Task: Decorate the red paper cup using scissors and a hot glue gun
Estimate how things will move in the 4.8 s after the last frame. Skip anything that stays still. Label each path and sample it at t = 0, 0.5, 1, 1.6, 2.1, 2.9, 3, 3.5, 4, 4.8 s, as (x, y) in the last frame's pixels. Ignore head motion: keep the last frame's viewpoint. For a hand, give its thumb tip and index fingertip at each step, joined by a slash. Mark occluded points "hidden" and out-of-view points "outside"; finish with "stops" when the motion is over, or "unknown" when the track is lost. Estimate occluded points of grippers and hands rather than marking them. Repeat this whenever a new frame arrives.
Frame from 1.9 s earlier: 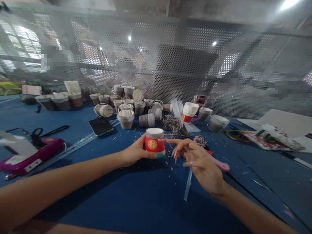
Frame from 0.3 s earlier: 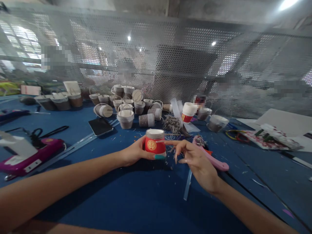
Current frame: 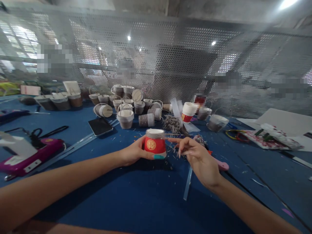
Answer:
red paper cup with gold emblem: (155, 143) (154, 143) (153, 143) (153, 142) (154, 141) (144, 131) (140, 129) (136, 128) (138, 130) (138, 130)
pink hot glue gun: (215, 162) (215, 162) (215, 162) (215, 162) (215, 162) (215, 162) (202, 150) (222, 141) (232, 155) (232, 155)
left hand: (158, 158)/(160, 140) (156, 156)/(159, 139) (159, 157)/(160, 143) (159, 156)/(160, 142) (157, 153)/(160, 140) (148, 140)/(140, 127) (145, 137)/(135, 124) (142, 136)/(128, 119) (168, 138)/(167, 134) (150, 102)/(148, 97)
right hand: (186, 152)/(183, 152) (183, 154)/(178, 151) (183, 162)/(172, 154) (180, 157)/(172, 156) (196, 141)/(189, 143) (183, 149)/(191, 136) (191, 156)/(200, 143) (221, 152)/(227, 144) (186, 122)/(189, 117) (176, 102)/(179, 102)

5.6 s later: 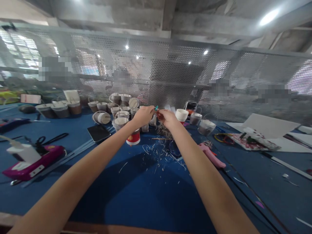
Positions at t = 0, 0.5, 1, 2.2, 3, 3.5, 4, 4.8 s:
left hand: (153, 111)/(153, 115) (155, 111)/(156, 115) (142, 100)/(145, 105) (155, 115)/(158, 115) (156, 119)/(158, 120) (157, 118)/(158, 120) (159, 118)/(159, 122) (147, 103)/(150, 104)

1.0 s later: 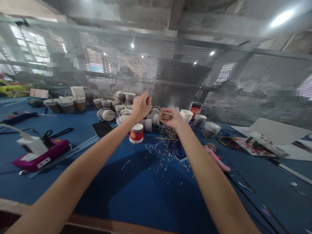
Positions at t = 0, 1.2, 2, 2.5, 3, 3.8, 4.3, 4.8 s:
left hand: (148, 99)/(150, 104) (160, 115)/(162, 114) (161, 119)/(162, 119) (162, 118)/(163, 120) (163, 118)/(163, 121) (153, 102)/(156, 103) (159, 109)/(157, 111) (166, 116)/(164, 116)

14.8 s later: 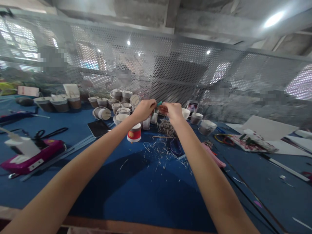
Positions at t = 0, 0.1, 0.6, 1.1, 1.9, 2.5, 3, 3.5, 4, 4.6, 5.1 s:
clump of gray shredded strands: (166, 128) (166, 128) (166, 128) (166, 128) (166, 128) (166, 127) (169, 112) (174, 103) (165, 111) (167, 115) (168, 111)
left hand: (156, 105)/(155, 110) (156, 106)/(155, 110) (156, 100)/(153, 106) (157, 101)/(155, 104) (157, 103)/(156, 102) (157, 106)/(152, 114) (148, 126)/(153, 123) (151, 111)/(151, 111) (160, 113)/(160, 110) (156, 104)/(155, 107) unknown
right hand: (163, 105)/(164, 105) (162, 104)/(164, 105) (161, 101)/(165, 102) (161, 101)/(166, 102) (161, 103)/(164, 103) (165, 130)/(166, 121) (168, 116)/(171, 106) (176, 108)/(175, 97) (165, 115)/(160, 108) (166, 113)/(169, 114) unknown

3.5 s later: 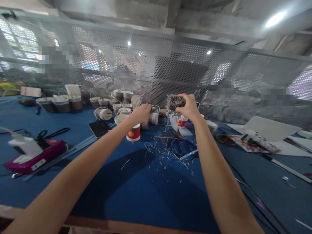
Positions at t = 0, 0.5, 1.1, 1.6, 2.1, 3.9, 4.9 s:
clump of gray shredded strands: (175, 103) (167, 112) (168, 115) (169, 112) (170, 109) (173, 116) (161, 107)
left hand: (152, 111)/(152, 112) (161, 113)/(161, 111) (157, 104)/(156, 108) unknown
right hand: (177, 108)/(176, 97) (166, 115)/(161, 109) (168, 114)/(170, 114) unknown

